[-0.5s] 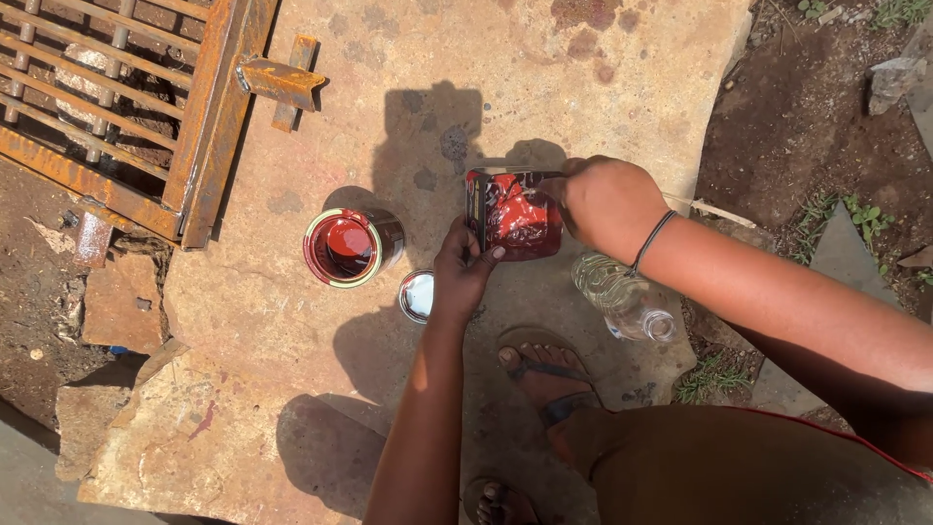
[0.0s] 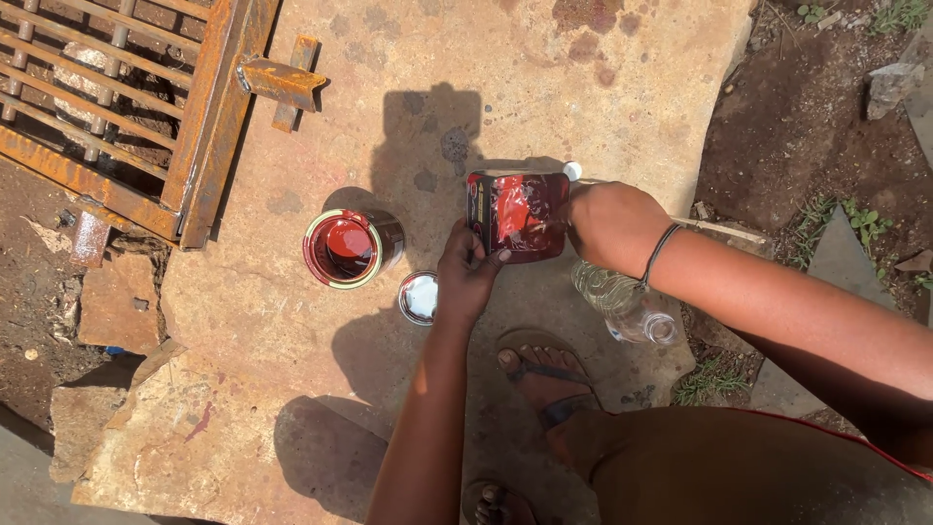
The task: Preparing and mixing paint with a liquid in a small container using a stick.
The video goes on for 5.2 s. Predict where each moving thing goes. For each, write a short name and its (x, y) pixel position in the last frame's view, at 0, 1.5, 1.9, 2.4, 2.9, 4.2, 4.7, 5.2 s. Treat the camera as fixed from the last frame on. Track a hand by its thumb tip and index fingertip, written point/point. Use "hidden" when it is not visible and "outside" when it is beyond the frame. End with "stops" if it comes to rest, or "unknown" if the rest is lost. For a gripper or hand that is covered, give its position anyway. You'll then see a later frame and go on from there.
thin wooden stirring stick: (679, 222) (690, 213) (688, 206) (622, 202) (650, 197) (657, 205) (711, 178) (702, 232)
left hand: (507, 253)/(475, 257) (512, 253)/(479, 257) (513, 254)/(480, 257) (487, 237)/(469, 248) (481, 238)/(468, 245) (484, 241)/(471, 253) (478, 255)/(461, 255) (642, 331)/(626, 265)
right hand: (586, 226)/(584, 217) (587, 215)/(566, 198) (593, 220)/(589, 208) (613, 216)/(600, 201) (643, 209)/(644, 198) (664, 213)/(665, 212) (711, 183)/(703, 180) (611, 192)/(601, 167)

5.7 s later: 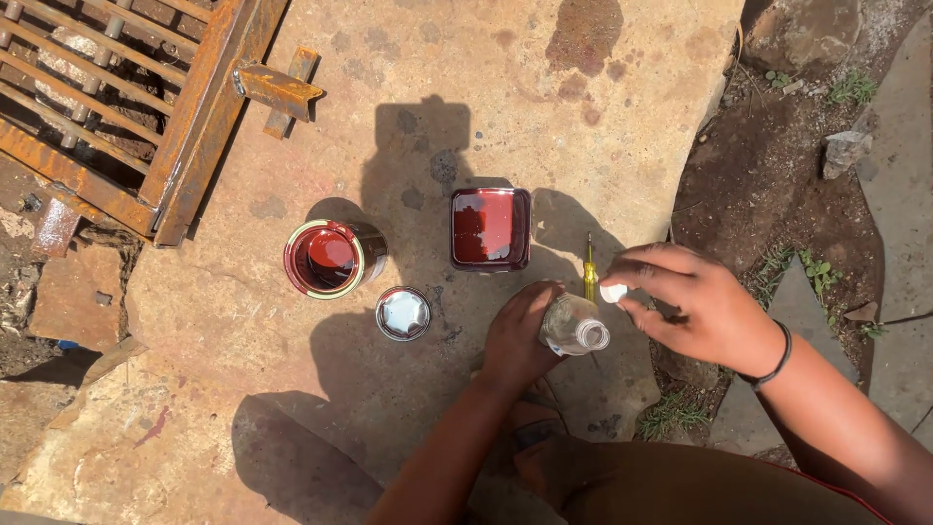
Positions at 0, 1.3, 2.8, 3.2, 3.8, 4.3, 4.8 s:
clear plastic bottle: (571, 325) (583, 324) (547, 334) stops
white bottle cap: (612, 290) (612, 335) (570, 361) stops
round paint can lid: (402, 314) (402, 314) (410, 319) (377, 332) (320, 256) hidden hidden
left hand: (581, 342)/(560, 288) (578, 341)/(566, 288) (432, 331)/(372, 293) (405, 365)/(346, 320) (355, 283)/(282, 261) (363, 239)/(311, 192) (374, 247)/(317, 188)
right hand: (623, 302)/(606, 277) (598, 346)/(636, 325) (633, 342)/(671, 314) (676, 292)/(708, 284) (678, 273)/(705, 270) (700, 256)/(713, 244) (576, 186)/(579, 178)

